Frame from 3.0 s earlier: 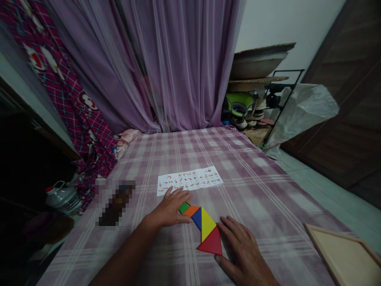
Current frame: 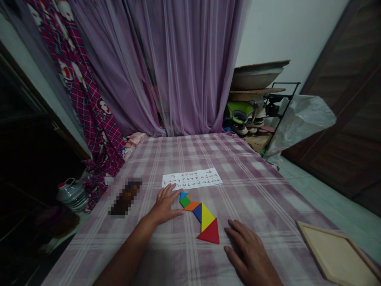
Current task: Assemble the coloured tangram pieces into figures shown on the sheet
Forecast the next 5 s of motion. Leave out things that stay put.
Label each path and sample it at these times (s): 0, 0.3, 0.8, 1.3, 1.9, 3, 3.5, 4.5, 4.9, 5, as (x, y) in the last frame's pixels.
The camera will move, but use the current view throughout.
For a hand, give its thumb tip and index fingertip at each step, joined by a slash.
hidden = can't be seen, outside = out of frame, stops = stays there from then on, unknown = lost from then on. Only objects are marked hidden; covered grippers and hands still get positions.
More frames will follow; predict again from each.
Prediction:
small light blue triangle: (183, 195) (183, 195) (183, 195) (182, 195) (181, 196) (171, 197) (170, 199) (171, 196) (173, 193) (174, 193)
left hand: (182, 213)/(181, 191) (185, 215)/(183, 192) (183, 214)/(183, 193) (182, 214)/(182, 193) (179, 207)/(180, 193) (167, 205)/(170, 197) (163, 203)/(173, 197) (170, 204)/(171, 197) (172, 201)/(173, 197) (172, 200)/(174, 197)
right hand: (229, 246)/(225, 229) (228, 247)/(226, 229) (229, 247)/(226, 229) (229, 247)/(226, 230) (230, 246)/(226, 229) (231, 222)/(225, 213) (222, 207)/(218, 205) stops

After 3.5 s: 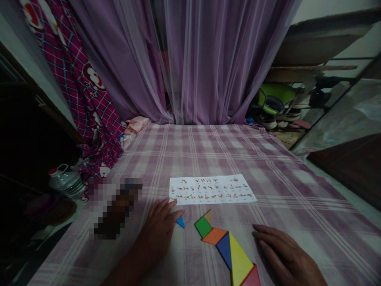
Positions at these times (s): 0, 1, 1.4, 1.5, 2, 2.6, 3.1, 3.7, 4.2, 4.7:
small light blue triangle: (181, 222) (183, 219) (185, 214) (186, 213) (193, 209) (193, 212) (197, 213) stops
left hand: (170, 222)/(183, 213) (180, 226)/(181, 214) (183, 222)/(184, 214) (183, 220)/(185, 213) (188, 219)/(192, 214) (190, 214)/(193, 208) (191, 215)/(196, 209) (192, 214)/(198, 208) (192, 215)/(197, 208) (193, 216)/(199, 210)

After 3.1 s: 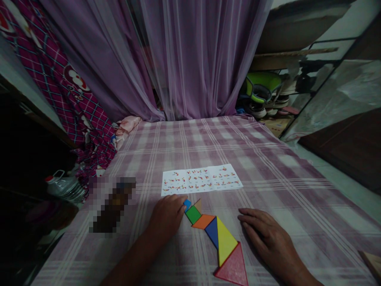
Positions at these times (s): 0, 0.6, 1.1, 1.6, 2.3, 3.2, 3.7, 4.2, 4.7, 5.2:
left hand: (182, 206)/(187, 200) (182, 205)/(189, 199) (183, 205)/(188, 199) (184, 206)/(190, 201) (182, 203)/(188, 199) (176, 215)/(182, 208) (170, 238)/(173, 220) (164, 211)/(165, 199) (166, 199)/(166, 189) (184, 229)/(183, 205)
right hand: (245, 223)/(238, 218) (245, 222)/(238, 218) (246, 222)/(238, 218) (245, 222)/(238, 218) (245, 222)/(238, 218) (246, 219)/(236, 216) (262, 247)/(250, 233) (239, 202)/(234, 195) (229, 187)/(224, 181) (243, 273)/(239, 234)

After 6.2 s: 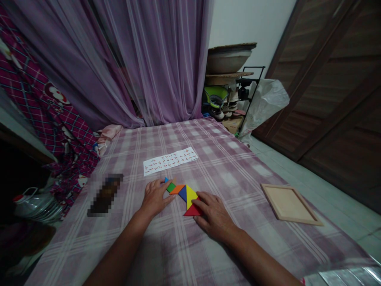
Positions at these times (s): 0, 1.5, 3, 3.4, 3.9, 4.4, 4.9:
small light blue triangle: (166, 180) (168, 180) (177, 175) (194, 166) (207, 158) stops
green square tile: (171, 188) (172, 188) (183, 181) (199, 171) (212, 163) stops
orange parallelogram tile: (177, 189) (180, 189) (189, 182) (205, 172) (217, 164) stops
dark blue triangle: (183, 193) (183, 196) (193, 187) (209, 177) (221, 168) stops
large yellow triangle: (190, 195) (190, 195) (199, 186) (215, 177) (227, 168) stops
large red triangle: (192, 211) (191, 209) (201, 198) (218, 187) (230, 176) (233, 175) (234, 176)
small brown triangle: (175, 181) (176, 181) (185, 174) (201, 166) (213, 158) stops
left hand: (173, 195)/(171, 181) (174, 194)/(174, 180) (186, 189)/(183, 174) (204, 179)/(200, 165) (216, 169)/(212, 158) (216, 177)/(218, 169) (222, 180)/(224, 171)
right hand: (197, 217)/(191, 202) (196, 213)/(190, 201) (206, 202)/(199, 193) (222, 190)/(216, 182) (233, 180)/(228, 173) (238, 171)/(232, 164) (240, 170)/(231, 164)

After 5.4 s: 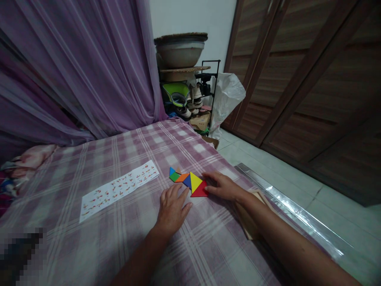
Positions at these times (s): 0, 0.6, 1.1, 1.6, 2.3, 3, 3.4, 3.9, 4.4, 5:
left hand: (188, 202)/(189, 189) (190, 202)/(189, 190) (193, 205)/(190, 190) (193, 205)/(189, 191) (186, 202)/(187, 189) (187, 201)/(188, 189) (187, 202)/(188, 188) (177, 197)/(176, 188) (179, 195)/(176, 185) (167, 173)/(173, 167)
right hand: (205, 188)/(200, 175) (206, 193)/(200, 178) (205, 193)/(200, 181) (205, 192)/(200, 180) (196, 176)/(186, 169) (199, 176)/(192, 169) (199, 177)/(192, 170) (186, 169)/(179, 163) (182, 170)/(177, 165) (183, 168)/(177, 163)

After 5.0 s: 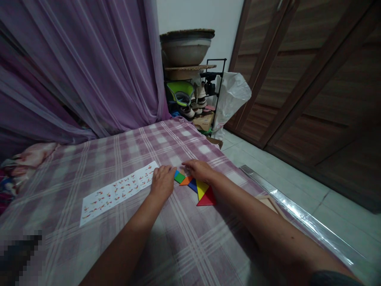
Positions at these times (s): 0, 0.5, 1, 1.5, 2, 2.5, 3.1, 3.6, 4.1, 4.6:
left hand: (172, 175)/(177, 168) (172, 176)/(177, 172) (176, 183)/(177, 174) (178, 184)/(176, 176) (178, 184)/(175, 176) (177, 184)/(176, 176) (172, 181)/(177, 176) (171, 178)/(177, 175) (172, 181)/(177, 173) (184, 191)/(176, 177)
right hand: (188, 169)/(181, 165) (185, 173)/(179, 170) (186, 173)/(180, 171) (185, 173)/(180, 172) (185, 174)/(181, 173) (185, 173)/(180, 174) stops

